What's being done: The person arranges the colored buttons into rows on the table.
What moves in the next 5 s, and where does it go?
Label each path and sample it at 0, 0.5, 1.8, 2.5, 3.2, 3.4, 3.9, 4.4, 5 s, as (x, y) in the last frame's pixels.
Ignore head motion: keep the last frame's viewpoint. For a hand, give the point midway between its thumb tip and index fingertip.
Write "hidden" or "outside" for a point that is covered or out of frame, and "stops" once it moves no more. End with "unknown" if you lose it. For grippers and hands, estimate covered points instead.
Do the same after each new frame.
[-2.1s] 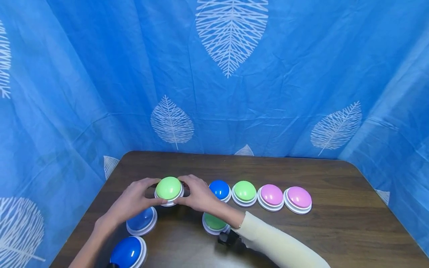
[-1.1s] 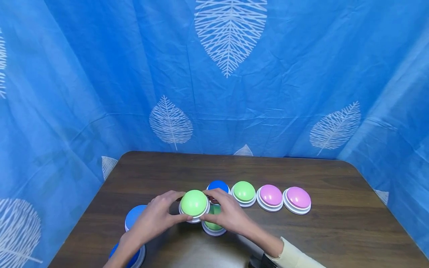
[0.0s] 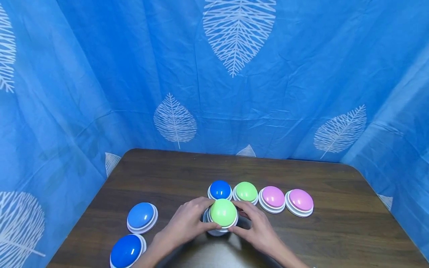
green dome button: (223, 214) (236, 218) (250, 222) stops
left hand: (221, 217) (232, 219) (248, 223) (246, 224) (246, 226) (246, 225) (244, 219) (226, 209) (190, 205)
right hand: (230, 217) (242, 221) (257, 225) (255, 226) (254, 225) (254, 225) (254, 220) (238, 208) (202, 207)

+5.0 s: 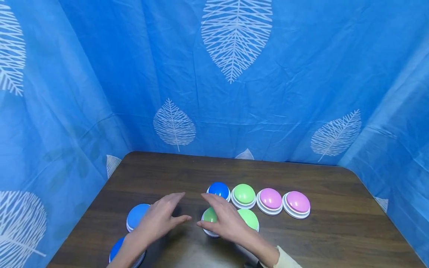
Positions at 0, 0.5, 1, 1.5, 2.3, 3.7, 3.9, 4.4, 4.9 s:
light blue dome button: (141, 218) (141, 218) (141, 218) (141, 218) (142, 219) (146, 212) (148, 211) (158, 208) (172, 206)
left hand: (189, 207) (162, 208) (145, 213) (137, 217) (139, 220) (145, 213) (146, 213) (157, 209) (171, 207)
right hand: (200, 210) (176, 211) (164, 216) (151, 218) (146, 220) (151, 211) (152, 211) (161, 208) (175, 206)

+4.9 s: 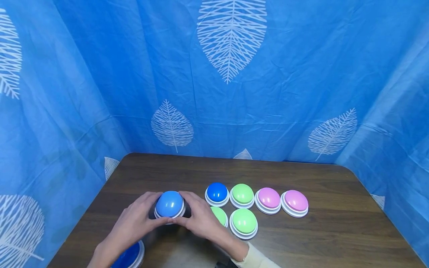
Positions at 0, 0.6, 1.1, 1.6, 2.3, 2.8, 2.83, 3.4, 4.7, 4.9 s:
light blue dome button: (170, 206) (182, 207) (191, 206) (202, 207) (215, 205) (224, 205) (225, 205) (239, 212) (269, 225) (273, 226)
left hand: (169, 207) (179, 211) (188, 209) (199, 210) (212, 207) (222, 208) (222, 208) (236, 214) (266, 224) (269, 225)
right hand: (173, 207) (186, 207) (197, 207) (207, 208) (221, 205) (231, 206) (231, 206) (245, 214) (274, 229) (278, 229)

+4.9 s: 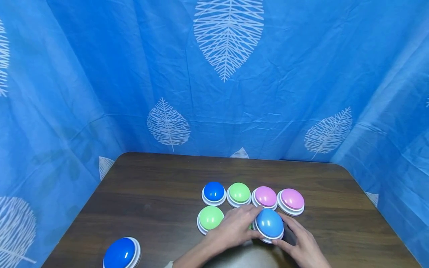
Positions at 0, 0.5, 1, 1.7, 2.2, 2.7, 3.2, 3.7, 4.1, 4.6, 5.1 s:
left hand: (266, 224) (268, 226) (268, 226) (267, 226) (265, 228) (265, 228) (266, 226) (253, 216) (239, 212) (215, 212) (180, 215)
right hand: (275, 228) (277, 231) (277, 230) (277, 230) (276, 230) (276, 230) (274, 227) (261, 215) (241, 213) (215, 214) (191, 222)

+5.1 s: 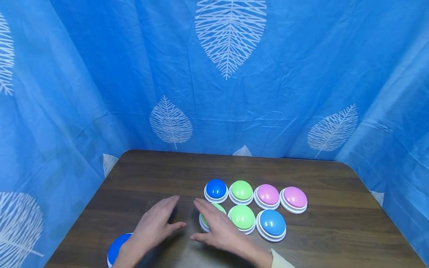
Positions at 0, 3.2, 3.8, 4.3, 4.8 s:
dark blue dome button: (124, 250) (135, 243) (152, 235) (170, 228) (187, 224)
left hand: (183, 213) (132, 247) (151, 239) (170, 232) (189, 227)
right hand: (193, 220) (135, 244) (153, 235) (171, 228) (189, 224)

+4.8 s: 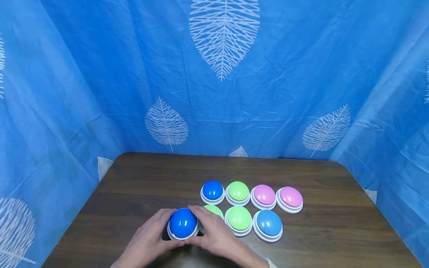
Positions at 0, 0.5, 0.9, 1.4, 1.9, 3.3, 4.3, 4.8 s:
dark blue dome button: (183, 225) (197, 225) (206, 222) (216, 223) (229, 222) (269, 219) (287, 217) (293, 216)
left hand: (185, 229) (198, 228) (206, 225) (215, 225) (227, 225) (269, 218) (285, 218) (291, 217)
right hand: (185, 225) (199, 224) (208, 221) (218, 222) (232, 223) (274, 220) (293, 218) (299, 219)

